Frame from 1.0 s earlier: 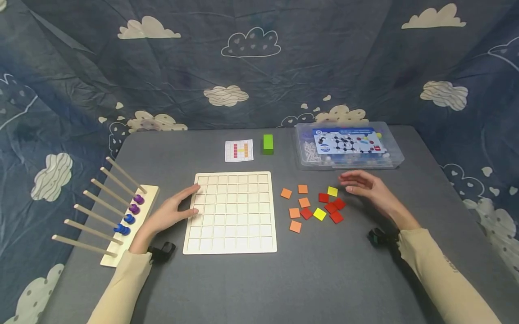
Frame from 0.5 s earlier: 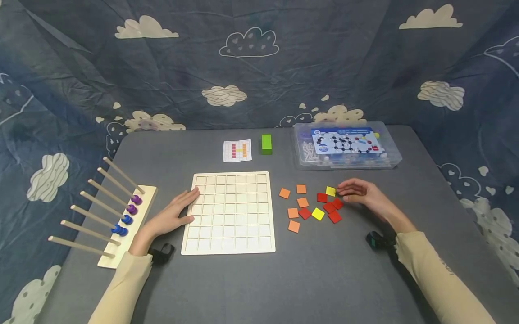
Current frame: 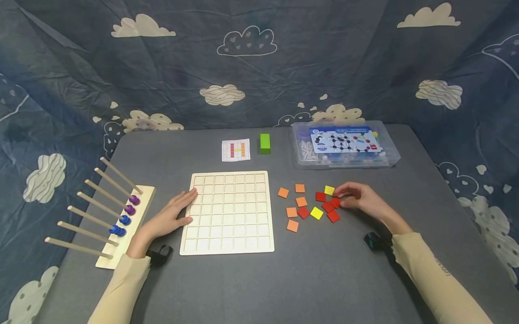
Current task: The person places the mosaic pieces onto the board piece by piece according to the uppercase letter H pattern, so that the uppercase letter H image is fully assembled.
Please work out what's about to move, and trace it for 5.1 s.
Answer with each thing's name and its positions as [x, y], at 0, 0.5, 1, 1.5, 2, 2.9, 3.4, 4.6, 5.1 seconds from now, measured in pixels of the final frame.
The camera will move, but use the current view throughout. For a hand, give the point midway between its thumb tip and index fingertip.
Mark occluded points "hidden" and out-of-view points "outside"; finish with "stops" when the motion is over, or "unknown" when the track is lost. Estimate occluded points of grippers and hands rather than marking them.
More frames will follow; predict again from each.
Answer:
red square tile: [335, 202] [336, 203] [337, 198] [289, 182] [231, 184] [218, 188] stops
right hand: [343, 197] [343, 203] [343, 194] [296, 179] [240, 181] [227, 185] [246, 179] [332, 189] [328, 195]

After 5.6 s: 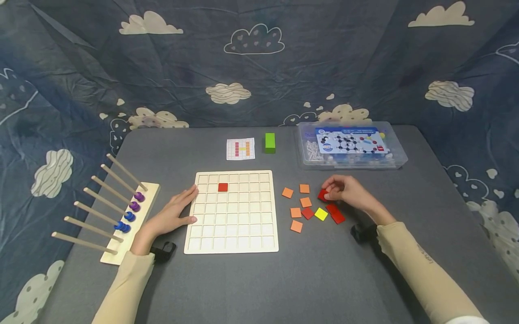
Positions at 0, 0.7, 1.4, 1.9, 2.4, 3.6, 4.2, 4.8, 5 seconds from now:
red square tile: [323, 195] [267, 188] [223, 193] stops
red square tile: [332, 208] [332, 208] [332, 208] [332, 208] [332, 208] [332, 208] [332, 209] [330, 203] [318, 200]
right hand: [330, 192] [275, 185] [232, 191] [230, 193] [237, 190] [341, 191] [340, 206] [336, 200] [324, 196]

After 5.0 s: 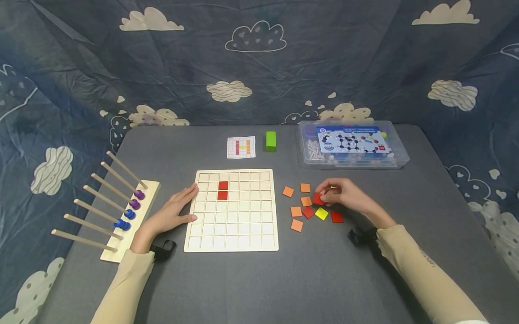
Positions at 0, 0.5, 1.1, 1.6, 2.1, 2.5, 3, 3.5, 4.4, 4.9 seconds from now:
red square tile: [319, 199] [261, 195] [221, 204] stops
red square tile: [337, 217] [337, 217] [337, 217] [337, 217] [337, 217] [337, 217] [337, 217] [337, 217] [304, 208] [241, 208]
right hand: [324, 195] [269, 192] [230, 200] [231, 202] [268, 191] [321, 190] [347, 200] [344, 214] [311, 205] [249, 206]

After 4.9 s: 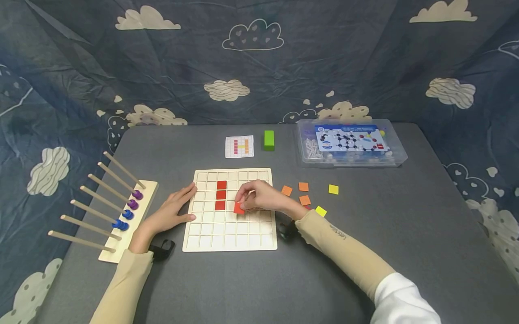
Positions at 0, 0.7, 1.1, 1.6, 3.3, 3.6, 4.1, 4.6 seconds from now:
red square tile: [239, 208] [219, 216] stops
red square tile: [307, 212] [307, 212] [307, 212] [307, 212] [307, 211] [290, 209] [233, 218] [218, 228]
right hand: [248, 205] [228, 211] [235, 208] [288, 196] [314, 207] [297, 205] [243, 215] [228, 223]

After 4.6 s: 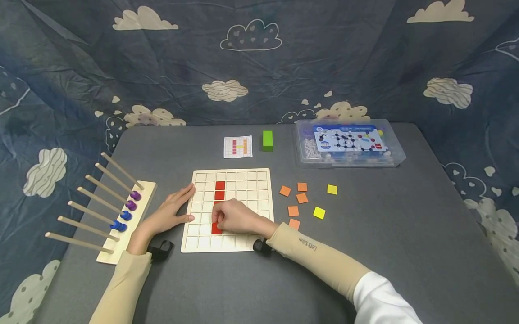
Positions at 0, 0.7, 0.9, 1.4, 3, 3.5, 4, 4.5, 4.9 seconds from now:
yellow square tile: [332, 189] [332, 189] [332, 189] [332, 189] [329, 188] [282, 189] [234, 202] [229, 205] [229, 206]
right hand: [226, 223] [242, 211] [258, 204] [318, 183] [336, 186] [291, 186] [244, 199] [239, 201] [236, 202]

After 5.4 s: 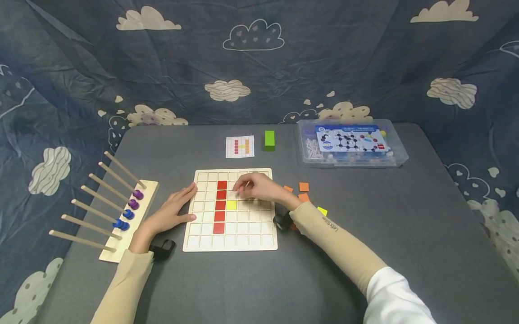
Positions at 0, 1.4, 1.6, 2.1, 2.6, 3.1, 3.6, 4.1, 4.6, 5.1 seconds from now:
yellow square tile: [323, 211] [323, 211] [321, 212] [319, 213] [287, 199] [247, 202] [243, 205] stops
right hand: [246, 193] [328, 205] [326, 210] [325, 210] [294, 196] [255, 198] [251, 201] [259, 194] [306, 176] [318, 178]

